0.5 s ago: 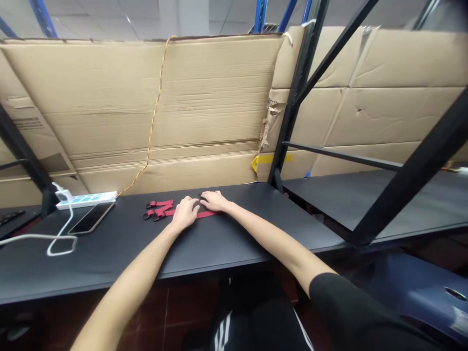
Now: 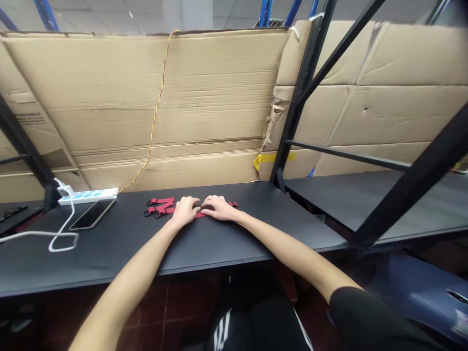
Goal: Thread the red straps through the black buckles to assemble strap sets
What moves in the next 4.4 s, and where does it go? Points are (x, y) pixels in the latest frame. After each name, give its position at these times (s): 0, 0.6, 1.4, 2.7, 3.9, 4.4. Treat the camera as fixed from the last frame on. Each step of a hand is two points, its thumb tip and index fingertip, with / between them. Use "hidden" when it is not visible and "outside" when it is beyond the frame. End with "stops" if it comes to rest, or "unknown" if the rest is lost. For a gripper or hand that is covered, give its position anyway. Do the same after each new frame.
red strap: (212, 211) (215, 209) (214, 203) (208, 204) stops
pair of black buckles: hidden (190, 207) (198, 205) (196, 204) (203, 201) (203, 203)
left hand: (200, 208)/(200, 203) (193, 210)/(190, 208) (195, 203)/(196, 205) (191, 198)/(193, 200) (207, 201)/(205, 199) (208, 201)/(205, 200)
right hand: (202, 212)/(200, 209) (207, 212)/(206, 211) (207, 203)/(204, 206) (221, 208)/(220, 202) (207, 208)/(201, 198) (207, 212)/(204, 201)

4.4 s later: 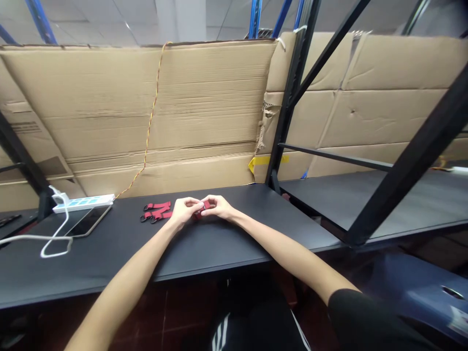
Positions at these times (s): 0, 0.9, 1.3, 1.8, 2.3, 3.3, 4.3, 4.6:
red strap: (203, 207) (199, 208) (199, 208) (199, 202) (197, 203) (199, 206) (188, 221) (178, 222)
left hand: (204, 205)/(201, 204) (203, 204)/(198, 202) (203, 204)/(199, 201) (206, 207)/(203, 199) (205, 208)/(201, 196) (201, 204)/(202, 201) (183, 226)/(182, 224) unknown
right hand: (203, 216)/(200, 205) (206, 204)/(203, 202) stops

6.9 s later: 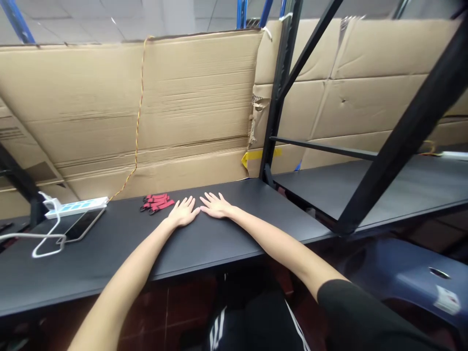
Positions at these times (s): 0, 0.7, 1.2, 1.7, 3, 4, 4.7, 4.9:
red strap: (163, 206) (163, 206) (163, 206) (167, 204) (193, 205) (190, 209) (220, 195) (224, 190)
pair of black buckles: (152, 212) (152, 212) (152, 212) hidden (184, 203) hidden hidden hidden
left hand: (200, 209)/(195, 200) (200, 209)/(196, 201) (200, 210)/(196, 201) (166, 208)/(166, 207) (188, 206)/(187, 206) (199, 211)/(198, 209) (192, 211)/(191, 212) (193, 210)/(192, 206)

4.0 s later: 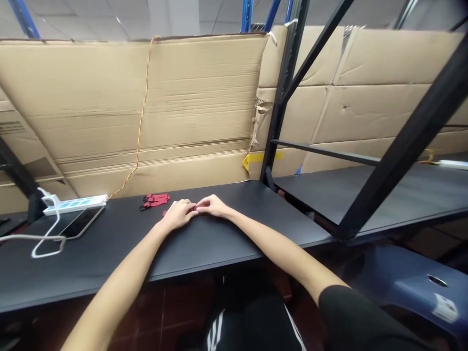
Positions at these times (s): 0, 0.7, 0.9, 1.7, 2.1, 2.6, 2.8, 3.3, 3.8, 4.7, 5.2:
red strap: (192, 210) (221, 197) (226, 192) (238, 185) stops
red strap: (158, 203) (158, 203) (158, 203) (158, 203) (158, 203) (160, 202) (162, 203) (189, 210) (190, 211) (187, 211) (194, 209)
pair of black buckles: hidden hidden hidden (194, 207) (190, 209) (200, 198) (209, 191) stops
pair of black buckles: hidden hidden hidden hidden hidden hidden hidden (178, 211) (182, 211) (189, 212) hidden
left hand: (200, 212)/(199, 209) (192, 211)/(191, 212) (194, 211)/(193, 206) (191, 212)/(195, 205) (188, 211)/(191, 210) (159, 211)/(159, 208) (158, 213)/(160, 210) (182, 213)/(183, 211) (193, 218)/(189, 214) (189, 203)/(185, 212) (196, 215)/(197, 207)
right hand: (197, 211)/(196, 210) (235, 195)/(233, 197) (232, 190)/(231, 188) (224, 191)/(228, 185) (194, 215)/(189, 211) (201, 204)/(200, 199) (206, 198)/(207, 192) (200, 203)/(198, 195) (191, 219)/(190, 213) (193, 217)/(190, 210) (197, 214)/(193, 209)

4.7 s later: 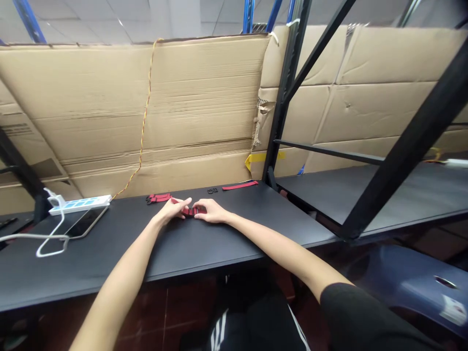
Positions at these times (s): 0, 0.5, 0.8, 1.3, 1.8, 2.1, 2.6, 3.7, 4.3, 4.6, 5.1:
red strap: (189, 211) (197, 208) (204, 212) (219, 203) (235, 194) (244, 189) stops
red strap: (160, 199) (160, 199) (160, 199) (160, 199) (160, 199) (160, 199) (160, 199) (162, 198) (186, 207) (193, 212) (196, 211)
pair of black buckles: (192, 212) hidden hidden hidden (190, 209) (196, 210) (197, 209) (211, 196) stops
left hand: (192, 203)/(188, 211) (199, 215)/(200, 207) (199, 215)/(198, 215) (188, 210)/(186, 210) (195, 212)/(192, 210) (198, 214)/(199, 210) (197, 213)/(198, 208) (168, 205)/(166, 205) (183, 210)/(184, 206) (192, 216)/(190, 213) (197, 220)/(190, 214)
right hand: (196, 217)/(192, 210) (199, 213)/(196, 209) (205, 211)/(203, 212) (231, 199)/(230, 198) unknown

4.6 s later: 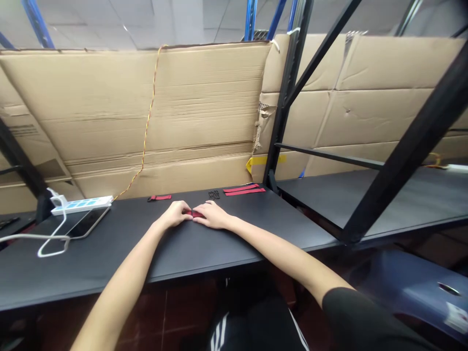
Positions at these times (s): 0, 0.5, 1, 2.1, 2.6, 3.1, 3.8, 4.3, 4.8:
red strap: (195, 214) (198, 213) (196, 214) (193, 210) (197, 210) (209, 211) (229, 206) (250, 196) (247, 194)
left hand: (193, 218)/(191, 215) (198, 221)/(191, 215) (194, 223)/(191, 218) (188, 204)/(186, 199) (201, 217)/(201, 208) (195, 216)/(195, 215) (189, 214)/(189, 207) (190, 214)/(191, 212) (188, 206)/(190, 205)
right hand: (195, 220)/(194, 215) (195, 222)/(195, 217) (196, 223)/(194, 217) (199, 216)/(198, 211) (203, 214)/(200, 211) (224, 210)/(222, 210) (215, 210)/(210, 211) (237, 198)/(232, 198) (208, 206)/(205, 204)

